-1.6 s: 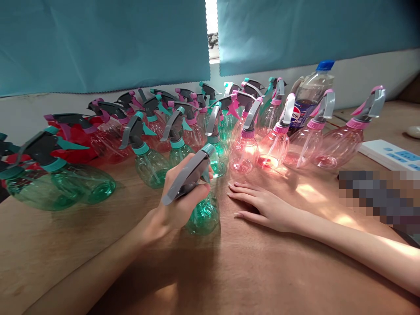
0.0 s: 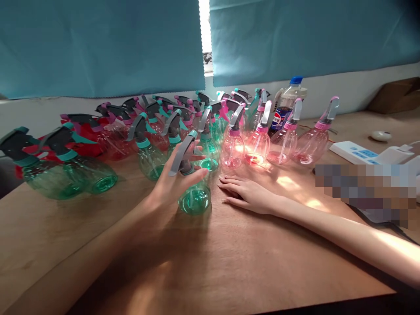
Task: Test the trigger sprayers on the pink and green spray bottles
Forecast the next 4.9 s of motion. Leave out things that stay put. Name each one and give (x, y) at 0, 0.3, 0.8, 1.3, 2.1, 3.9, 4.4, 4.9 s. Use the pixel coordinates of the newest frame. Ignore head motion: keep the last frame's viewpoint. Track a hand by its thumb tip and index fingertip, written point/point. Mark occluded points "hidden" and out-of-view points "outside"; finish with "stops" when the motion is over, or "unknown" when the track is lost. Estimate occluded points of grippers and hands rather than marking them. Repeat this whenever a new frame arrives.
green spray bottle with grey trigger head: (192, 176) (191, 181) (140, 195) (109, 174) (115, 164) (115, 154) stops
green spray bottle with grey trigger head: (147, 151) (147, 151) (147, 151) (148, 159) (151, 157) (198, 176) stops
left hand: (206, 169)/(200, 142) (203, 191)/(195, 164) (149, 208)/(143, 187) (117, 182)/(107, 166) (119, 174)/(106, 152) (210, 168)/(215, 152) unknown
right hand: (224, 202)/(216, 189) (221, 195)/(218, 189) (175, 174)/(179, 169) (143, 166)/(156, 148) (137, 168)/(150, 155) (231, 212)/(224, 187) (231, 209)/(222, 187) (231, 205)/(222, 187)

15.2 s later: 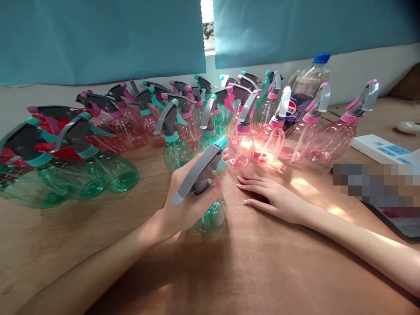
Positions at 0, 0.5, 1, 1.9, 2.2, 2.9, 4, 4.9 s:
green spray bottle with grey trigger head: (205, 187) (205, 186) (205, 187) (205, 187) (204, 187) (206, 187) (156, 208) (139, 163)

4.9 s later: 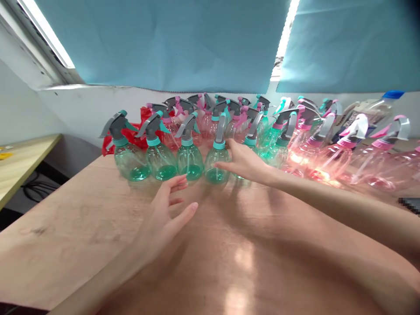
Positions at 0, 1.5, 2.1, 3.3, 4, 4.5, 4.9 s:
green spray bottle with grey trigger head: (218, 153) (218, 144) stops
green spray bottle with grey trigger head: (248, 145) (247, 148) (254, 162) hidden (314, 181) (313, 181) (309, 179)
left hand: (194, 200)/(186, 178) (233, 199)/(233, 189) (249, 180)/(239, 165) unknown
right hand: (215, 164)/(221, 149) (239, 156)/(247, 140) (251, 175)/(255, 157) (324, 220)/(305, 199) (312, 218)/(296, 193) (314, 217)/(297, 193) (317, 217)/(299, 194)

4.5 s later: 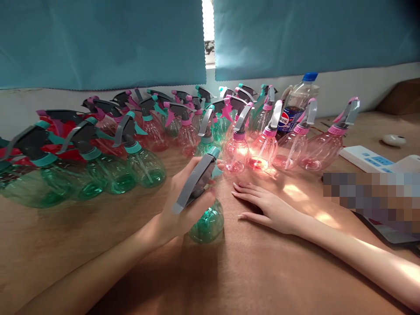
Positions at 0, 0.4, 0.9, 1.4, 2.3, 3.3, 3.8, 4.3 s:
green spray bottle with grey trigger head: (202, 197) (200, 194) (198, 187) stops
left hand: (214, 188)/(216, 178) (215, 187)/(221, 169) (210, 180)/(216, 159) (213, 179)/(218, 158) (207, 182)/(212, 170) (213, 182)/(219, 157) (211, 185)/(220, 153) (212, 184)/(222, 153)

